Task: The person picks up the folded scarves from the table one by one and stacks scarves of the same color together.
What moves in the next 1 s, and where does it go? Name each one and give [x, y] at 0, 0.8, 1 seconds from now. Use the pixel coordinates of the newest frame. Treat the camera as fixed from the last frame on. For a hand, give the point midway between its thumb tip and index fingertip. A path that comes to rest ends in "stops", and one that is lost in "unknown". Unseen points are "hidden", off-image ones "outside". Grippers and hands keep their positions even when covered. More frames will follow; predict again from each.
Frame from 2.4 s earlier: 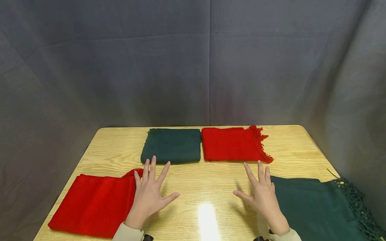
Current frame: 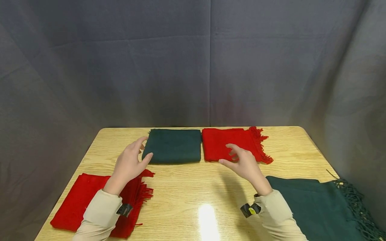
left hand: [153, 146] [149, 130] [150, 128]
right hand: [222, 152] [213, 138] [211, 136]

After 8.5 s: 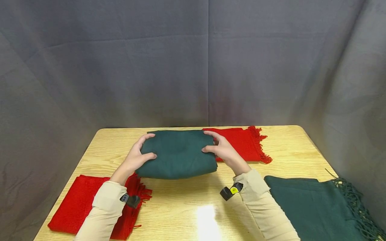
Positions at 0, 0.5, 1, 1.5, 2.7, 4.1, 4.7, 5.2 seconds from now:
folded dark green scarf with short fringe: [177, 154] [180, 158] [184, 163] [189, 170] [198, 189] [200, 197] stops
left hand: [159, 143] [161, 147] [164, 152] [167, 159] [176, 177] [178, 184] [174, 184] [180, 181]
right hand: [203, 139] [207, 143] [210, 148] [216, 154] [224, 173] [225, 182] [229, 182] [239, 179]

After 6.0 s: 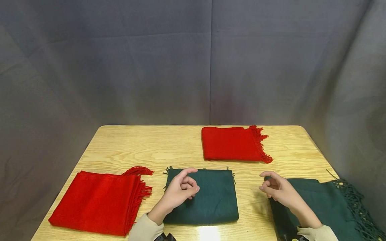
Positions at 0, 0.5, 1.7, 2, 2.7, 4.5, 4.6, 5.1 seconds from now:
folded dark green scarf with long tassels: [317, 210] [317, 210] [317, 210] [317, 210] [317, 210] [309, 211] stops
left hand: [200, 175] [218, 177] [249, 185] [253, 185] [262, 188] [271, 200] [272, 200] [276, 202]
right hand: [257, 178] [273, 172] [311, 176] [318, 178] [325, 188] [318, 194] [318, 193] [314, 192]

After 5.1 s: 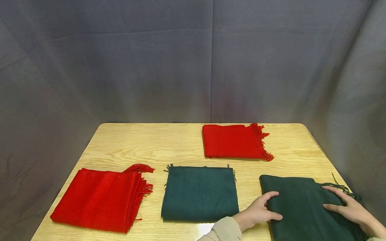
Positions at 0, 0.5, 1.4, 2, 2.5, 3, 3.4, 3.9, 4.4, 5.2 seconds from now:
folded dark green scarf with long tassels: [309, 210] [309, 209] [310, 209] [309, 207] [306, 203] [301, 201] [298, 199] [290, 195] [279, 188] [264, 185]
left hand: [276, 200] [277, 204] [279, 201] [277, 197] [272, 194] [267, 190] [262, 188] [254, 182] [243, 176] [229, 171]
right hand: [315, 190] [315, 191] [320, 192] [321, 187] [318, 183] [315, 180] [312, 178] [306, 174] [296, 167] [283, 162]

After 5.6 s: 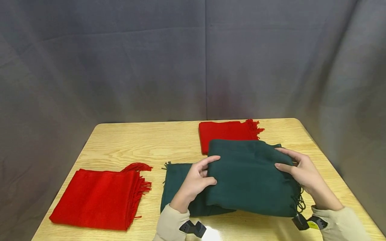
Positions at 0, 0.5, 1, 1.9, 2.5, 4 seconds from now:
folded dark green scarf with long tassels: [251, 176] [239, 175] [228, 176] [208, 178] [202, 183] [200, 184]
left hand: [218, 166] [206, 167] [196, 169] [180, 172] [175, 177] [169, 175]
right hand: [271, 154] [260, 153] [249, 153] [229, 155] [221, 160] [233, 165]

